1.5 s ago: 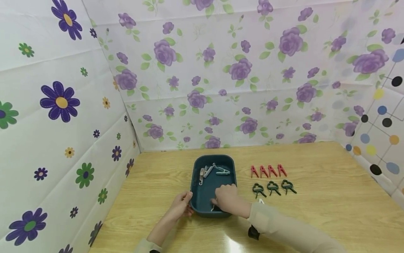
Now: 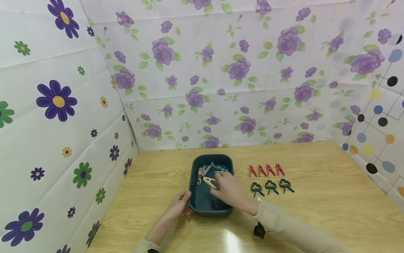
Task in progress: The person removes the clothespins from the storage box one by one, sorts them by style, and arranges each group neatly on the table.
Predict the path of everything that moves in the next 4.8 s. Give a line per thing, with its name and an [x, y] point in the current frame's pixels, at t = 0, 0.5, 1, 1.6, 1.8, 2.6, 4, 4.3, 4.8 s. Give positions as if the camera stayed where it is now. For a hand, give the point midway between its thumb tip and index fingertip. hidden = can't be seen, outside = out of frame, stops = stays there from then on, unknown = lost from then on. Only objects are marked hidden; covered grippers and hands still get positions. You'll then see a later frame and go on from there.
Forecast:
cream yellow clothespin: [210, 182] [213, 181] [222, 178] [236, 177] [240, 176] [257, 179] [273, 206] [274, 211] [274, 211]
right hand: [210, 183] [214, 182] [222, 179] [234, 177] [238, 177] [253, 180] [269, 206] [253, 190] [219, 174]

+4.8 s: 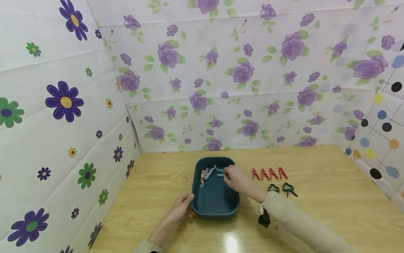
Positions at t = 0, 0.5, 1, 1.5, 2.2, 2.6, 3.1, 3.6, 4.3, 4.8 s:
pale pink clothespin: [203, 176] [202, 176] [205, 187] [207, 191] [229, 173] [256, 179] [274, 194] [292, 205] [294, 211] [290, 209]
right hand: [222, 176] [201, 178] [206, 185] [210, 192] [229, 179] [253, 184] [269, 197] [287, 210] [288, 212] [276, 197]

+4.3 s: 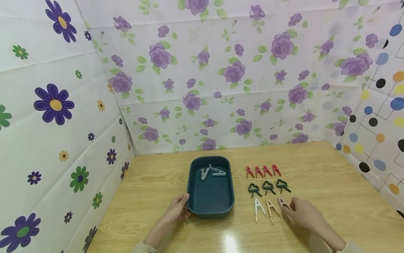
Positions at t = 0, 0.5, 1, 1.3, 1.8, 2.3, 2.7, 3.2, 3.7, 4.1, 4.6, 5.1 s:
pale blue-gray clothespin: [205, 173] [205, 173] [205, 173] [205, 173] [205, 173] [205, 173] [203, 173] [202, 179] [203, 181] [206, 180] [212, 179] [219, 179]
right hand: [282, 208] [269, 194] [250, 186] [235, 179] [218, 174] [209, 173] [205, 170] [203, 181] [203, 182] [206, 181] [211, 179] [218, 179]

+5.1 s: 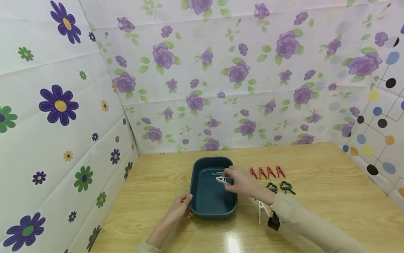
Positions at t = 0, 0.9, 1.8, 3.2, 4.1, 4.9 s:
pale blue-gray clothespin: [222, 180] [251, 180] [278, 188] [299, 207] hidden [299, 204]
right hand: [221, 180] [247, 180] [276, 191] [290, 194] [259, 180] [223, 168]

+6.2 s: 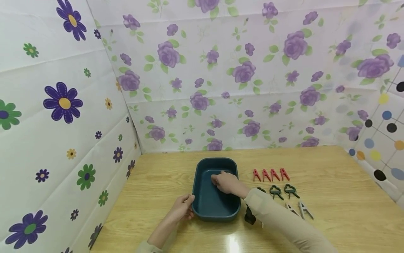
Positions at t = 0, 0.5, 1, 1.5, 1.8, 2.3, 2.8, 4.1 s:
mint green clothespin: [215, 179] [216, 180] [222, 181] [234, 176] [243, 176] [258, 177] [269, 188] [308, 203]
right hand: [213, 182] [214, 180] [220, 182] [231, 179] [239, 178] [253, 179] [266, 191] [301, 201]

